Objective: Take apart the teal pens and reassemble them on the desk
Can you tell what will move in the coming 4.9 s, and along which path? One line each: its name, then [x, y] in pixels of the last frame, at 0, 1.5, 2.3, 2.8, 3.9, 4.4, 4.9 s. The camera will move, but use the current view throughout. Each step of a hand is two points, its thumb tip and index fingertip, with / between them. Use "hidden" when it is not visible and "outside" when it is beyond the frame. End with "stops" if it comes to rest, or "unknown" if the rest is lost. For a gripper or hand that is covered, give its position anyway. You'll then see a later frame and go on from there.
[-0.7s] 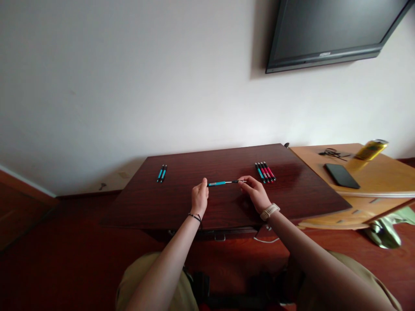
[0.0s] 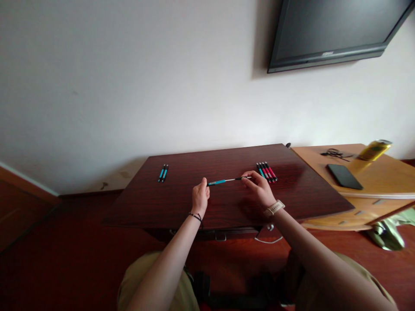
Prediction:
teal pen barrel: [218, 182] [217, 183] [217, 183] [220, 183] [233, 188] stops
black pen grip section: [240, 178] [237, 178] [243, 176] [235, 178] [240, 174] [247, 171] [250, 169]
small silver pen tip: [249, 177] [247, 177] [252, 175] [243, 175] [245, 167] [253, 164] [247, 168]
thin white ink refill: [230, 180] [228, 180] [231, 179] [229, 181] [237, 180] [241, 179] [240, 178]
left hand: [206, 178]/[203, 194] [206, 178]/[204, 194] [206, 178]/[203, 194] [208, 179]/[207, 195] [230, 197]/[230, 198] stops
right hand: [243, 179]/[244, 178] [240, 179]/[242, 178] [246, 175]/[250, 177] [239, 179]/[240, 176] [244, 173]/[240, 168] [252, 169]/[248, 166] [255, 167]/[253, 167]

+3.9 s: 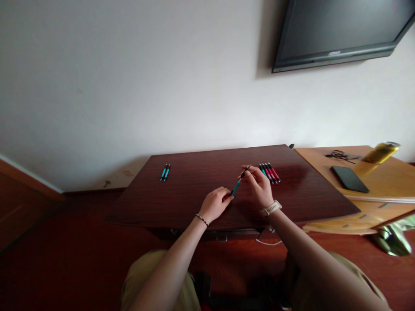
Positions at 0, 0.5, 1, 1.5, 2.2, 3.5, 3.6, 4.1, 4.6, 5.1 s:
teal pen barrel: [235, 188] [236, 189] [235, 189] [231, 187] [229, 190] [215, 187] [214, 187] [212, 187] [207, 190] [207, 190]
black pen grip section: [243, 174] [250, 171] [253, 169] [242, 178] [237, 179] [241, 184] [242, 184] [239, 185] [234, 190] [231, 191]
small silver pen tip: [248, 167] [257, 164] [250, 168] [244, 172] [240, 173] [243, 178] [243, 179] [237, 181] [234, 184] [232, 186]
thin white ink refill: [240, 180] [244, 179] [243, 178] [237, 172] [234, 180] [221, 179] [219, 181] stops
left hand: [233, 197]/[232, 198] [233, 198]/[232, 199] [233, 198]/[231, 199] [230, 195]/[228, 198] [228, 196]/[229, 196] [214, 190]/[214, 191] [212, 190]/[213, 191] [214, 188]/[213, 188] [230, 187]/[233, 188] [229, 187]/[229, 190]
right hand: [247, 173]/[244, 168] [255, 170]/[252, 166] [259, 167]/[256, 167] [242, 176]/[240, 178] [238, 179]/[234, 178] [240, 183]/[240, 185] [241, 183]/[240, 185] [239, 187]/[237, 187] [231, 192]/[228, 195] [229, 194]/[227, 194]

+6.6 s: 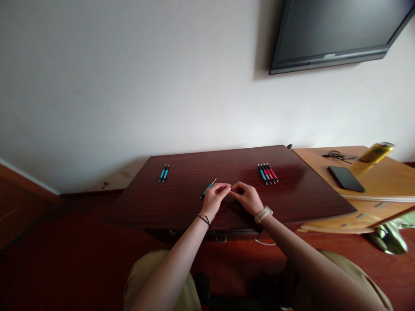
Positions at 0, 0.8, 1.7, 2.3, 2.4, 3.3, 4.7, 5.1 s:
left hand: [229, 188]/[230, 186] [223, 184]/[222, 186] [226, 185]/[225, 186] [229, 186]/[231, 183] [231, 187]/[232, 182] [225, 189]/[225, 183] [209, 184]/[206, 183] [213, 185]/[211, 185]
right hand: [229, 191]/[232, 194] [234, 186]/[234, 182] [229, 189]/[229, 180] [235, 184]/[231, 181] [234, 186]/[232, 184] [242, 187]/[236, 179] [252, 187]/[247, 182] [246, 186]/[240, 182]

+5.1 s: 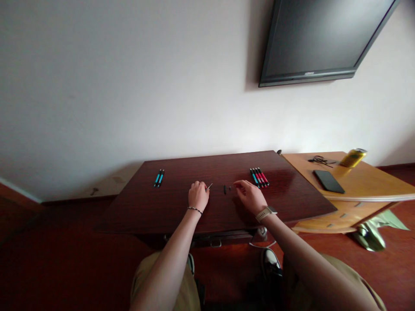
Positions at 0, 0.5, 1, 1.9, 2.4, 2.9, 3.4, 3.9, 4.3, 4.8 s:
thin white ink refill: [210, 186] [211, 191] [213, 192] [218, 189] [218, 190] [216, 193] [212, 200] [208, 196] [212, 194] [217, 192]
left hand: [208, 189]/[206, 190] [205, 193]/[206, 195] [210, 195]/[208, 197] [217, 193]/[215, 194] [216, 194]/[215, 195] [214, 196]/[212, 198] [208, 204]/[208, 206] [205, 201]/[205, 203] [209, 198]/[209, 199] [214, 196]/[213, 197]
right hand: [239, 189]/[234, 186] [227, 195]/[223, 189] [213, 201]/[210, 193] [221, 199]/[217, 194] [220, 198]/[217, 193] [221, 200]/[218, 192] [222, 201]/[218, 190] [222, 202]/[220, 193] stops

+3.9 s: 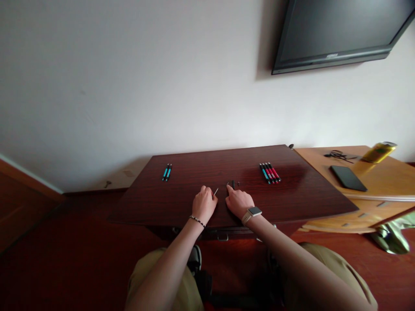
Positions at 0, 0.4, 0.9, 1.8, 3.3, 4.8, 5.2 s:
thin white ink refill: [216, 191] [220, 188] [224, 186] [226, 187] [221, 185] [222, 182] [222, 182]
left hand: [212, 195]/[212, 197] [216, 192]/[216, 194] [221, 190]/[221, 192] [222, 190]/[222, 192] [218, 189]/[217, 191] [221, 186]/[220, 188] [222, 188]/[220, 188]

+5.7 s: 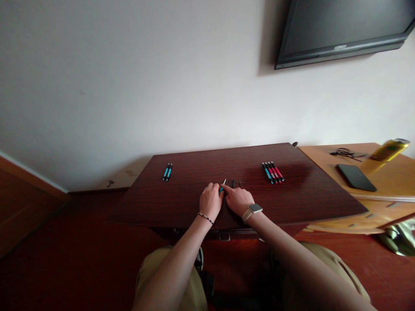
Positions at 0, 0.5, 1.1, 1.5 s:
teal pen barrel: [220, 190] [222, 194] [214, 204] [217, 197]
left hand: [222, 192]/[220, 192] [222, 196]/[221, 196] [214, 206]/[214, 206] [216, 199]/[218, 200]

